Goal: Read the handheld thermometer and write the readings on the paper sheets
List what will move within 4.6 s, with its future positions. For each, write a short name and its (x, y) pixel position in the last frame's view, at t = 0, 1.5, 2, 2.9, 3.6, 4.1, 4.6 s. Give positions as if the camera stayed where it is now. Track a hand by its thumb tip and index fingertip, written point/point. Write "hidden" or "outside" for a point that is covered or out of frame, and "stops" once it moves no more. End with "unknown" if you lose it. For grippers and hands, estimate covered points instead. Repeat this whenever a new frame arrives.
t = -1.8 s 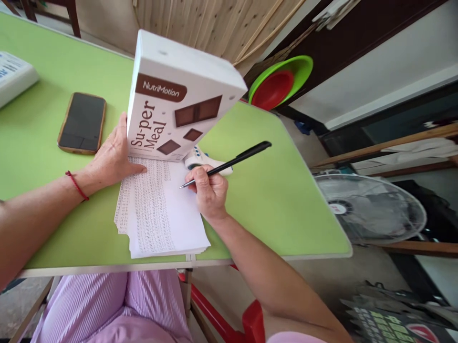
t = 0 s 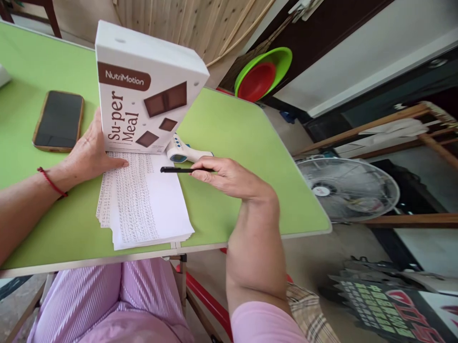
black pen: (188, 170) hidden (201, 181) stops
white and blue handheld thermometer: (188, 152) (179, 152) (161, 156) (162, 155) (161, 155) (185, 141) (191, 146)
left hand: (136, 164)/(119, 108) (122, 130)/(115, 119) (120, 131)/(121, 122) (122, 130)/(119, 123) (125, 133)/(120, 123) unknown
right hand: (189, 172)/(189, 176) (164, 172)/(166, 162) (151, 173)/(152, 169) (155, 173)/(152, 164) (156, 172)/(152, 164) (175, 163)/(173, 156) (192, 159)/(190, 139)

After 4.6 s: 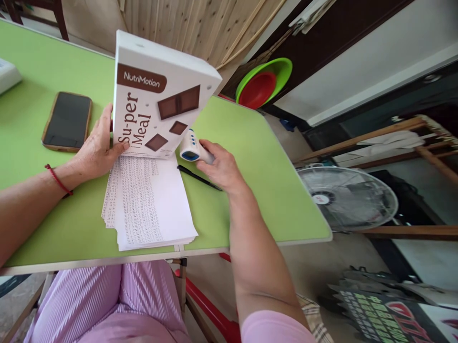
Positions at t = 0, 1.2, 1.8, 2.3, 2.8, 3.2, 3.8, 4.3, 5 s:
black pen: (199, 177) (232, 156) (199, 178) (200, 182) (198, 184) (200, 182) stops
white and blue handheld thermometer: (195, 150) (190, 158) stops
left hand: (126, 147)/(125, 106) (138, 178)/(120, 100) (138, 178)/(124, 105) (138, 179)/(124, 105) (140, 178)/(121, 102) (140, 178)/(121, 103) (143, 177)/(115, 98) (140, 177)/(117, 99) (137, 177)/(118, 98)
right hand: (195, 163)/(193, 143) (203, 164)/(205, 167) (168, 173)/(171, 172) (161, 175)/(169, 180) (159, 176)/(168, 181) (162, 176)/(170, 180) stops

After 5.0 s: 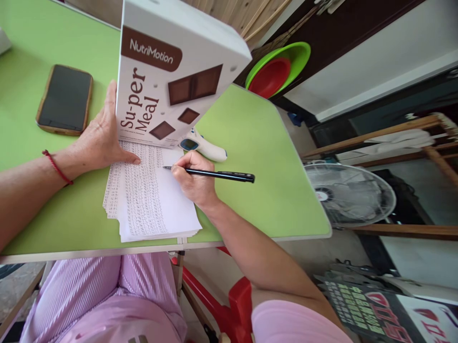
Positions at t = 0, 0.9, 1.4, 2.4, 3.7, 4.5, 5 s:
black pen: (210, 173) (212, 172) (201, 186) (215, 180) stops
white and blue handheld thermometer: (203, 146) (203, 146) (203, 146) (233, 119) (178, 143) (227, 120) (199, 137)
white NutriMotion Super Meal box: (172, 77) (172, 77) (172, 76) (172, 64) (166, 59) (171, 69) (171, 69)
left hand: (140, 166)/(120, 73) (139, 165)/(125, 73) (132, 139)/(128, 80) (142, 123)/(130, 94) (135, 115)/(131, 103) (135, 129)/(130, 89) (134, 135)/(115, 72)
right hand: (170, 164)/(178, 170) (173, 167)/(179, 171) (190, 162)/(180, 165) (203, 151)/(197, 139) (178, 151)/(167, 154) (212, 138)/(223, 118) (190, 144)/(193, 130)

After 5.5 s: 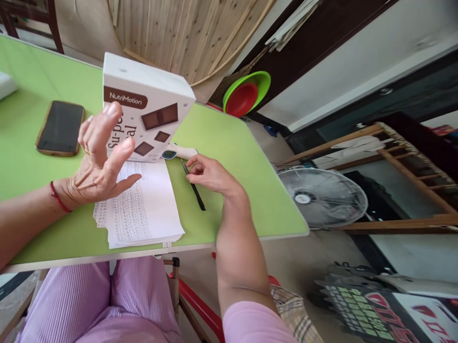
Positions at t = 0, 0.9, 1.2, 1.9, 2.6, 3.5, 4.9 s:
black pen: (194, 187) (237, 160) (234, 158) (232, 157) stops
left hand: (142, 181)/(141, 142) (146, 182)/(139, 123) (139, 169)/(126, 115) (139, 162)/(117, 105) (135, 162)/(110, 100) (114, 148)/(115, 161) (115, 157)/(104, 172)
right hand: (186, 178)/(186, 169) (231, 136)/(227, 143) (225, 137)/(220, 142) (224, 138)/(218, 143) (218, 140)/(217, 143) (216, 140)/(216, 143) (214, 143)/(215, 143)

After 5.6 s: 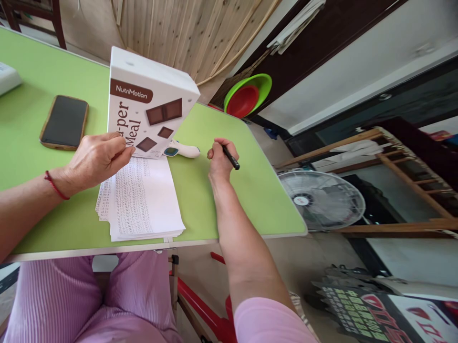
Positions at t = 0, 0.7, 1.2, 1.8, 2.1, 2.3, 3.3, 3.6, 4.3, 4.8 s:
black pen: (229, 155) (229, 155) (228, 155) (228, 155) (228, 155) (228, 155) (222, 167) (194, 177) (193, 176) (186, 184)
left hand: (127, 149)/(107, 161) (137, 150)/(133, 157) (129, 142)/(131, 148) (131, 143)/(139, 148) (136, 147)/(137, 154) (138, 155)/(134, 155) (123, 154)/(126, 160) (134, 188)/(123, 179) (134, 195)/(131, 176) (134, 195)/(134, 174)
right hand: (214, 144)/(215, 142) (213, 144)/(214, 142) (212, 142)/(213, 143) (212, 143)/(213, 142) (213, 141)/(213, 142) (213, 142)/(214, 143) (186, 153)/(184, 158) (162, 176)/(167, 177) (158, 180)/(160, 179) (155, 178)/(157, 183)

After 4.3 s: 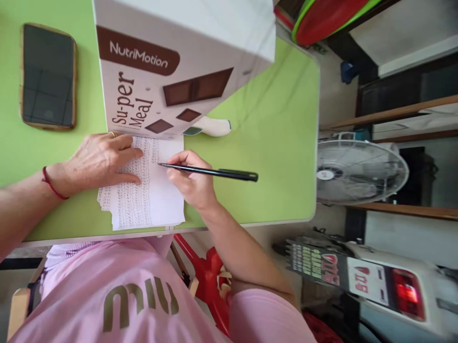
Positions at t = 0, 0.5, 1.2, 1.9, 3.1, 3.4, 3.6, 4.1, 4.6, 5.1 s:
black pen: (209, 171) (198, 180) (194, 179) (195, 179) (202, 178) (199, 178) (200, 178) (200, 177) (203, 177) (205, 182)
right hand: (166, 171)/(168, 168) (163, 167)/(165, 173) (158, 169)/(162, 175) (159, 169)/(164, 175) (165, 167)/(169, 174) (166, 167)/(169, 174) (166, 168)/(169, 175) (165, 167)/(168, 174) (167, 165)/(169, 172) (191, 154)/(188, 147)

